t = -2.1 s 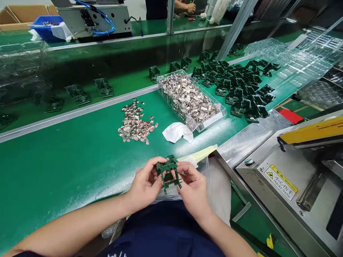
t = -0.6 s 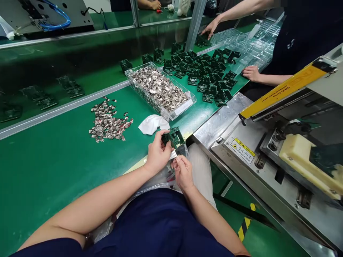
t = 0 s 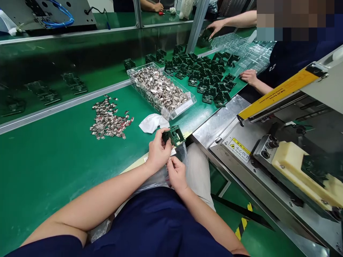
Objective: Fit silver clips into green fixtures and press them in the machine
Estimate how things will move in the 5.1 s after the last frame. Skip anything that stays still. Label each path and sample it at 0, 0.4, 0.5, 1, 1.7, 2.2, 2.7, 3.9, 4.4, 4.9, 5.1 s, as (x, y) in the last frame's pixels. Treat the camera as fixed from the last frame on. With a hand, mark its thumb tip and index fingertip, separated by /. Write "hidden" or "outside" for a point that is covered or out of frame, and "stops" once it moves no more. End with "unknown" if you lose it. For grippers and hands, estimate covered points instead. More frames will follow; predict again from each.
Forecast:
green plastic fixture: (174, 136) (170, 134) (171, 134) (168, 133) (173, 135) (201, 149) outside (336, 167) stops
green plastic fixture: (320, 170) (320, 170) (320, 170) (320, 170) (320, 170) (320, 170) outside (218, 162) (116, 46) hidden hidden
ribbed sheet of small silver strips: (173, 152) (172, 152) (172, 151) (163, 155) stops
left hand: (170, 141)/(168, 131) (171, 139)/(166, 129) (170, 139)/(166, 129) (171, 136)/(164, 129) (172, 143)/(170, 131) (190, 152)/(194, 139) outside (217, 173)/(228, 158) (124, 55)/(109, 40) (106, 71)/(91, 63) (99, 73)/(91, 69)
right hand: (168, 159)/(167, 168) (168, 157)/(164, 163) (166, 158)/(165, 166) (165, 167)/(169, 175) (176, 139)/(173, 142) (195, 164)/(211, 136) outside unknown

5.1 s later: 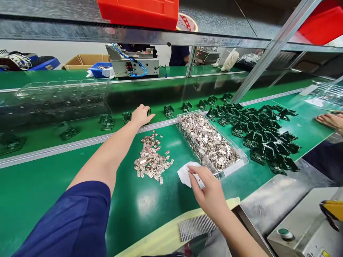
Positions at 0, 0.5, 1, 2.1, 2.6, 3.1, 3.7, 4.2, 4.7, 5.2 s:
green plastic fixture: (148, 112) (95, 191) (85, 218) (174, 221) (176, 227) (175, 230) (212, 238) (220, 208) (220, 204) (218, 203)
ribbed sheet of small silver strips: (197, 226) (197, 226) (197, 226) (197, 226) (197, 226) (197, 226) (205, 225) (212, 223) (209, 223) (199, 223)
left hand: (154, 113)/(149, 109) (106, 190)/(93, 167) (91, 229)/(85, 188) (176, 235)/(174, 207) (176, 235)/(178, 210) (175, 231)/(175, 212) (218, 243)/(211, 218) (225, 213)/(214, 193) stops
right hand: (191, 173)/(185, 168) (171, 184)/(168, 188) (176, 196)/(169, 188) (184, 230)/(179, 231) (184, 225)/(182, 234) (183, 230)/(182, 230) outside/(228, 253) (209, 234)/(200, 238) (205, 239)/(201, 252) (209, 244)/(205, 230)

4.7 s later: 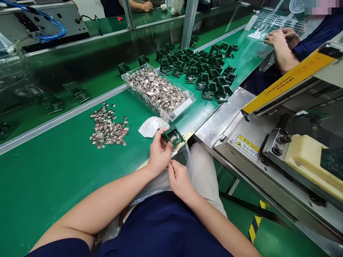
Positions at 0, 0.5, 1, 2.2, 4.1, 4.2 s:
green plastic fixture: (333, 163) (333, 163) (333, 163) outside (116, 69) (121, 71)
green plastic fixture: (173, 136) (171, 135) (174, 141) outside hidden hidden
ribbed sheet of small silver strips: (173, 154) (166, 159) stops
left hand: (175, 140)/(169, 131) (174, 138)/(167, 131) (173, 144)/(170, 134) outside (122, 72)/(111, 69) (125, 76)/(113, 68)
right hand: (170, 164)/(169, 173) (179, 168)/(176, 162) (185, 149)/(182, 147) outside unknown

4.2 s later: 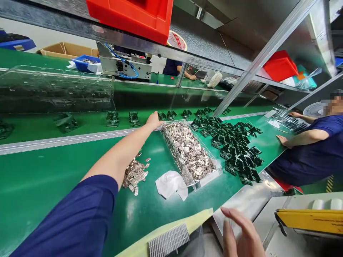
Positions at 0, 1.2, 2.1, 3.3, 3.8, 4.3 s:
green plastic fixture: hidden (90, 242) (150, 221) (153, 247) (177, 225) (186, 223)
left hand: (164, 122)/(158, 112) outside/(91, 210) (156, 242)/(150, 207) (154, 243)/(154, 226) (182, 236)/(173, 214) (190, 232)/(181, 211)

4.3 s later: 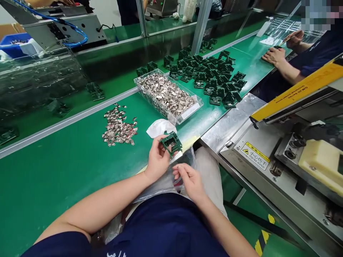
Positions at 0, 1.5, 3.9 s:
left hand: (174, 146)/(167, 138) outside (109, 82)/(104, 79)

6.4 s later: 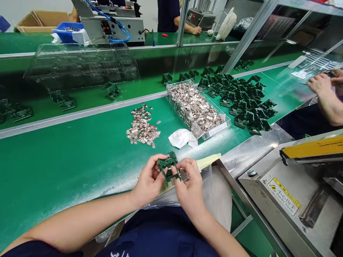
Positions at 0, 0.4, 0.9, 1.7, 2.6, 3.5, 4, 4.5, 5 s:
green plastic fixture: (169, 167) (169, 171) (189, 160) (198, 157) (201, 163) (202, 163) (199, 162) (202, 167) (307, 244)
ribbed sheet of small silver strips: (185, 173) (185, 173) (185, 173) (187, 185) (185, 187) (181, 186) (199, 184) stops
left hand: (168, 169)/(166, 158) (169, 170)/(167, 161) (192, 164)/(187, 154) (202, 163)/(193, 153) (205, 169)/(198, 155) (206, 169)/(199, 156) (200, 165)/(197, 155) (200, 172)/(199, 160) (291, 233)/(304, 212)
right hand: (176, 168)/(175, 170) (174, 170)/(175, 173) (213, 179)/(205, 180) (193, 197)/(189, 193) (188, 191)/(184, 196) (184, 186)/(185, 195) (208, 175)/(206, 171) (201, 168)/(202, 173) outside/(333, 238)

